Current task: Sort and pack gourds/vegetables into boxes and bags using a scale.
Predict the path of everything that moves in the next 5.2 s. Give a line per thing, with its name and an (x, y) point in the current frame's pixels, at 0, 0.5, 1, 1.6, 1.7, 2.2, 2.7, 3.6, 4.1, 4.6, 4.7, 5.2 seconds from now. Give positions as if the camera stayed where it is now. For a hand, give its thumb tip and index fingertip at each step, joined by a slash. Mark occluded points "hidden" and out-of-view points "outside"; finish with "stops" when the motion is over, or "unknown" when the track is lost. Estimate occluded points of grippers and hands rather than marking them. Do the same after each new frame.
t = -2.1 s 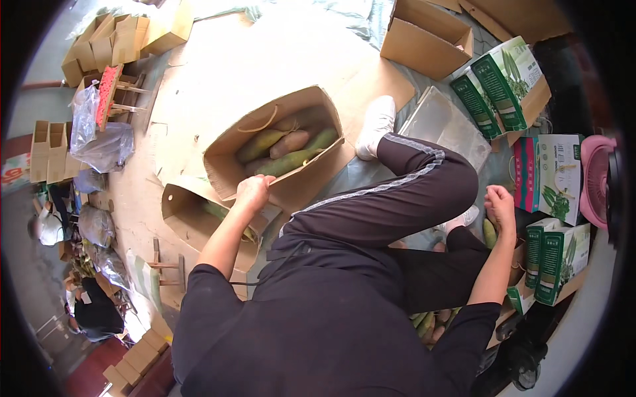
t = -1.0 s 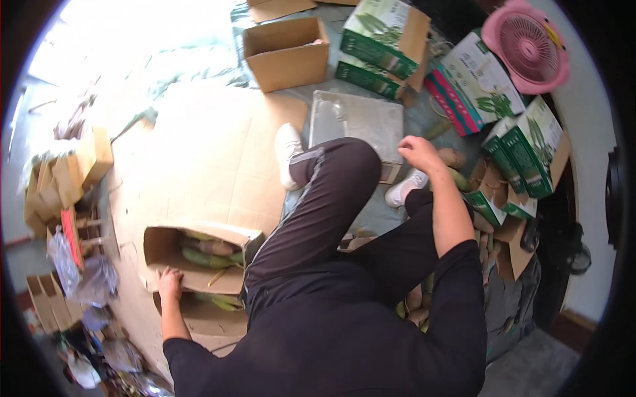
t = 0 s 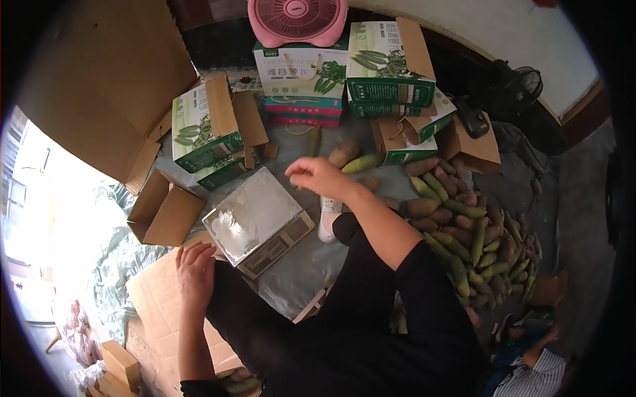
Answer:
green and white carton with rope handles: (390, 62) (385, 58) (389, 65) (375, 80) (372, 93) (309, 141) (239, 204) (251, 213) stops
left hand: (211, 258)/(212, 251) (211, 260)/(211, 253) (209, 261)/(208, 255) (204, 266)/(203, 260) (203, 270)/(202, 263) (199, 273)/(198, 266) (196, 272)/(195, 265) (194, 263)/(194, 257) (201, 254)/(200, 247) (204, 251)/(201, 246) (206, 250)/(204, 244) (200, 247)/(199, 240)
right hand: (292, 184)/(287, 177) (419, 78)/(423, 76) (422, 77)/(424, 82) (411, 102)/(408, 103) (413, 119)/(410, 119) (379, 169)/(373, 167) (296, 201)/(294, 197) (393, 205)/(391, 203) (360, 301)/(358, 304) (365, 293)/(365, 295) (364, 302)/(366, 302) (361, 312)/(362, 316)

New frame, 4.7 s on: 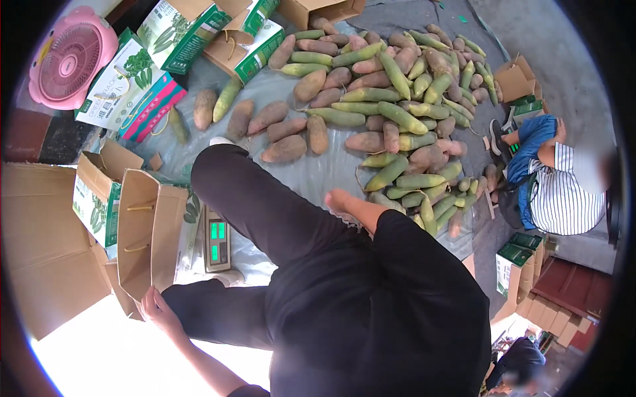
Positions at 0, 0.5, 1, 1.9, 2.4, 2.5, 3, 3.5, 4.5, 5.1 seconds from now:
reddish-brown radish: hidden hidden (339, 220) (342, 219) (336, 188) (317, 174) stops
short brown radish: (391, 137) (391, 137) (391, 137) (391, 137) (391, 137) (391, 137) (387, 136) (372, 145) (134, 236) hidden
long green radish: (401, 117) (401, 117) (401, 117) (401, 117) (401, 117) (401, 117) (401, 117) (401, 117) (401, 117) (388, 128)
left hand: (155, 292)/(153, 288) (152, 293)/(149, 289) (149, 291)/(146, 286) (151, 295)/(149, 291) (150, 301)/(148, 296) (150, 300)/(148, 295) (153, 300)/(150, 296) (159, 284)/(143, 273) (172, 266)/(166, 266) (169, 269)/(163, 271)
right hand: (331, 208)/(335, 206) (336, 218)/(341, 221) (380, 224)/(383, 224) (342, 232)/(346, 216) (335, 194)/(343, 183) (347, 169)/(358, 159) (387, 145)/(401, 144) (373, 152)/(377, 153) (147, 228)/(144, 215) (196, 123)/(191, 110)

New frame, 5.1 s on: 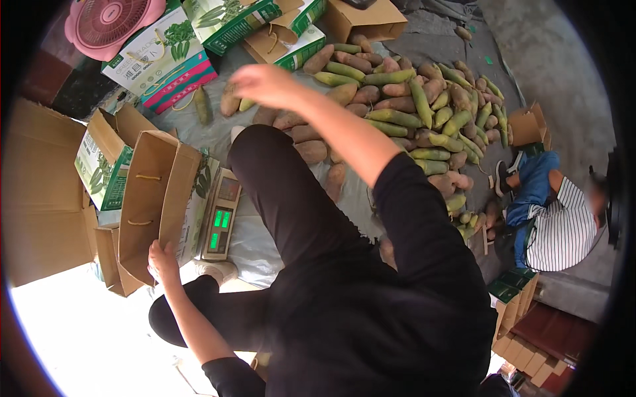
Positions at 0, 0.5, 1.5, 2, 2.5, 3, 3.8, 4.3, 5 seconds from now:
long green radish: (405, 154) (398, 158) (386, 167) (299, 87) (153, 205) hidden hidden hidden hidden
right hand: (238, 102)/(234, 88) (410, 167)/(414, 160) (383, 173)/(386, 173) (313, 109)/(310, 91) (171, 187)/(161, 179) (156, 218)/(149, 213) (369, 195)/(371, 197) (387, 202)/(385, 197) (380, 205)/(379, 202)

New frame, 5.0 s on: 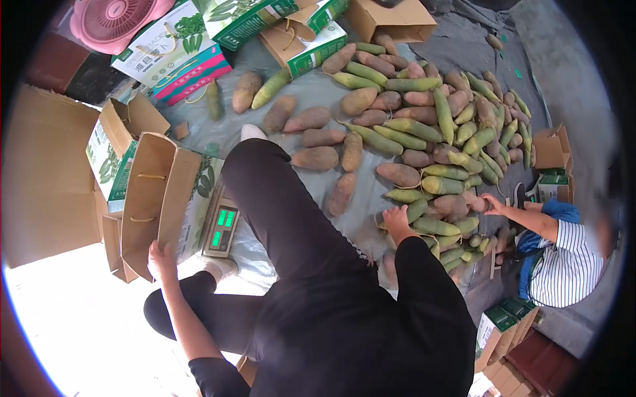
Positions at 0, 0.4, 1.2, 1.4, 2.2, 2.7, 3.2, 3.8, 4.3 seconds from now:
green and white carton with rope handles: (167, 205) (164, 203) (163, 206) (158, 222) (167, 202) (156, 208) stops
green radish with thin root: (411, 212) (401, 199) (140, 143) (121, 182) hidden hidden hidden hidden hidden
green radish: (435, 226) (435, 226) (435, 226) (435, 226) (435, 226) (435, 226) (440, 229) (431, 227) (406, 208)
right hand: (388, 219)/(388, 215) (390, 212)/(389, 198) (151, 156)/(143, 128) (137, 196)/(130, 168) (390, 182)/(388, 175) (390, 237)/(391, 234) (422, 227)/(421, 222) (418, 230)/(416, 226) (403, 199)/(407, 184)

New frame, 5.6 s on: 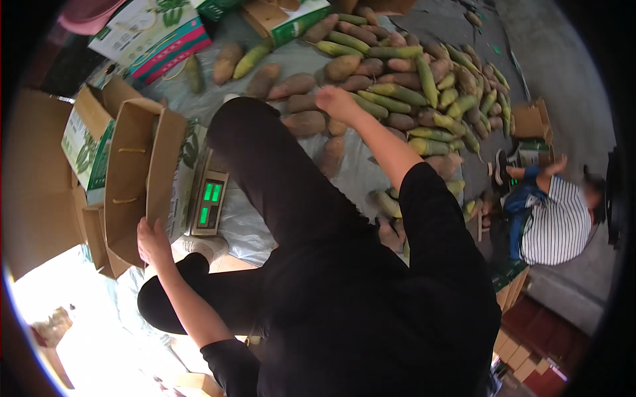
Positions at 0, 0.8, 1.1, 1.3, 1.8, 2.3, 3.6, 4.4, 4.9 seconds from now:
green and white carton with rope handles: (149, 179) (138, 188) (135, 193) (141, 190) (149, 185) (146, 183) (150, 180) (137, 189) (136, 195)
small green radish: hidden (433, 201) (418, 199) (421, 200) (424, 202) (422, 201) hidden hidden hidden
left hand: (157, 221)/(144, 218) (151, 223)/(138, 221) (145, 230)/(136, 227) (149, 228)/(137, 226) (154, 225)/(144, 223) (156, 228)/(151, 229) (158, 223)/(150, 221) (150, 223)/(135, 221) (145, 232)/(133, 229)
right hand: (316, 104)/(315, 96) (405, 190)/(406, 184) (418, 205)/(419, 196) (419, 206)/(418, 201) (427, 205)/(426, 204) (416, 199)/(421, 201) (206, 71)/(206, 75) (368, 198)/(370, 195) (371, 199)/(370, 193)

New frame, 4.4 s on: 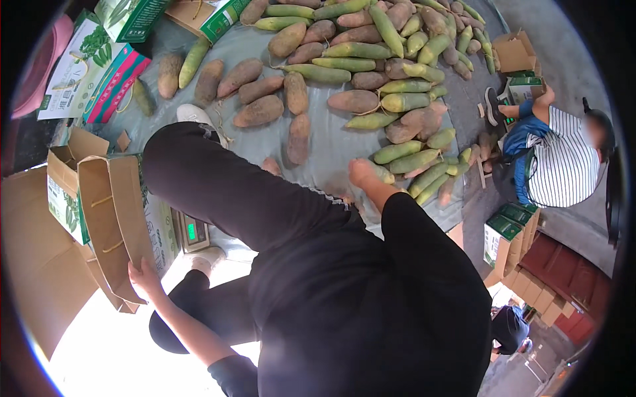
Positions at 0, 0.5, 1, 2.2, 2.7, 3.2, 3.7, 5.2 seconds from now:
pale green radish: (379, 173) (365, 168) (376, 179) (72, 152) hidden hidden hidden (121, 214)
left hand: (142, 258)/(129, 260) (139, 268)/(130, 268) (149, 260)/(139, 259) (153, 257)/(146, 258) (147, 268)/(138, 267) (195, 273)/(192, 275) (201, 315)/(191, 311) (169, 295)/(168, 293)
right hand: (351, 170)/(353, 167) (354, 170)/(352, 164) (360, 183)/(356, 176) (75, 134)/(73, 96) (242, 135)/(238, 128) (329, 180)/(332, 179) (327, 176)/(330, 176) (226, 77)/(219, 71)

